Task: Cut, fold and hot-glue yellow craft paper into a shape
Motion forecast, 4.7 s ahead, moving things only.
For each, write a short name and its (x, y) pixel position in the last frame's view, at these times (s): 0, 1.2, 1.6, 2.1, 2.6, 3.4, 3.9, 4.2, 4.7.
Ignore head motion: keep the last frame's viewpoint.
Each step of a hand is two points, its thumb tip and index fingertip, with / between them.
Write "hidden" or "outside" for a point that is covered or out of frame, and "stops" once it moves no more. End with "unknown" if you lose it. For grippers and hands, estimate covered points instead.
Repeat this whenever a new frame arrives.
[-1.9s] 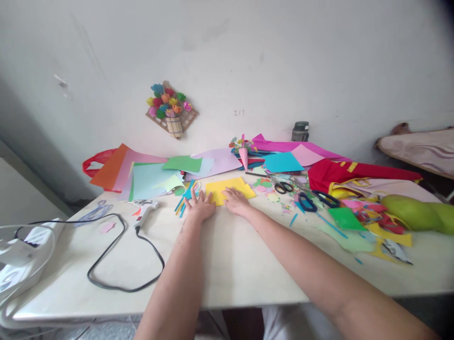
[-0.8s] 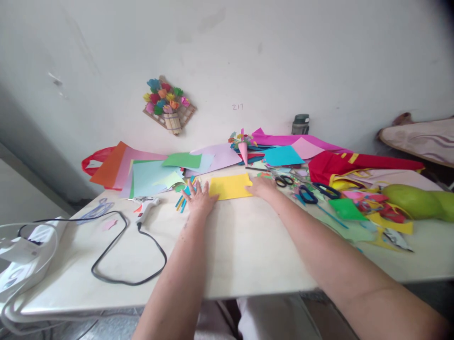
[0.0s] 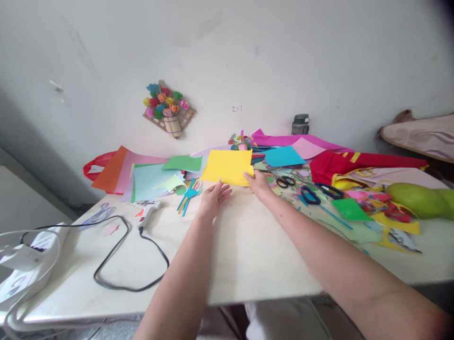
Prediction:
yellow craft paper sheet: (228, 167) (221, 167) (221, 170) (223, 166) (217, 170) (212, 170) (214, 172) (221, 170) (228, 167)
left hand: (222, 181)/(225, 185) (210, 181)/(213, 180) (201, 183)/(205, 181) (210, 179)/(214, 180) (209, 179)/(212, 178) (205, 179)/(208, 177) (205, 180)/(209, 177) (213, 180)/(217, 177) (221, 181)/(224, 181)
right hand: (242, 173)/(245, 175) (230, 189)/(234, 191) (230, 189)/(236, 193) (231, 186)/(236, 190) (231, 187)/(234, 192) (230, 185)/(234, 192) (235, 182)/(239, 184) (228, 184)/(229, 183) (225, 187)/(225, 187)

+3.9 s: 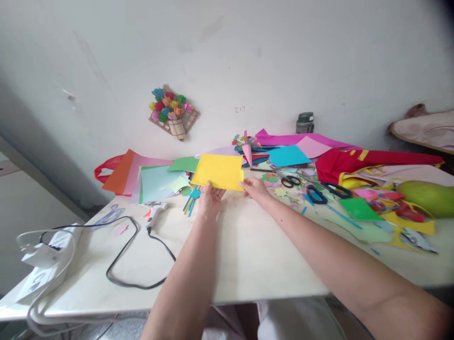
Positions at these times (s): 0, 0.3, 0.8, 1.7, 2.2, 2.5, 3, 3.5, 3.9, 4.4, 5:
yellow craft paper sheet: (219, 173) (225, 170) (232, 167) (233, 167) (221, 171) (224, 169) (225, 172) (224, 171) (222, 173) (219, 175) (231, 166)
left hand: (210, 181)/(213, 178) (218, 180)/(222, 178) (225, 181)/(228, 182) (227, 182)/(229, 181) (215, 181)/(215, 177) (216, 181)/(216, 178) (213, 183)/(213, 180) unknown
right hand: (240, 182)/(243, 184) (233, 184)/(233, 183) (230, 187)/(230, 188) (230, 186)/(232, 183) (241, 174)/(245, 177) (229, 192)/(229, 192) (228, 191)/(228, 194) (227, 192)/(227, 194) (229, 193)/(230, 197) (229, 195)/(229, 199) (232, 187)/(233, 191)

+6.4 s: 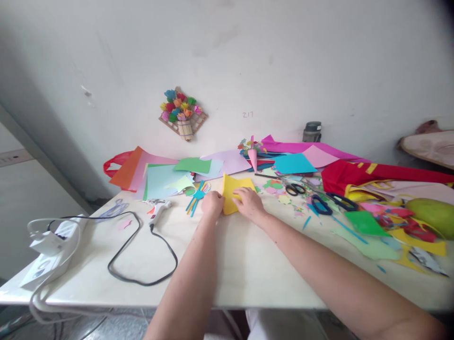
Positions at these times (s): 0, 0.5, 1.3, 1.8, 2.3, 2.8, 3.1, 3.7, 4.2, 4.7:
yellow craft paper sheet: (236, 191) (237, 192) (239, 193) (238, 192) (238, 194) (238, 194) (238, 193) (233, 199) stops
white hot glue gun: (159, 209) (159, 209) (159, 209) (159, 209) (159, 209) (157, 208) (171, 172) (246, 171) (236, 174) (236, 180)
right hand: (234, 199)/(233, 195) (230, 208)/(224, 205) (229, 217)/(225, 219) (224, 213)/(223, 210) (223, 216)/(221, 214) (224, 216)/(222, 215) (223, 208)/(221, 205) (236, 175)/(236, 175) (230, 180)/(231, 180) (229, 187)/(231, 187)

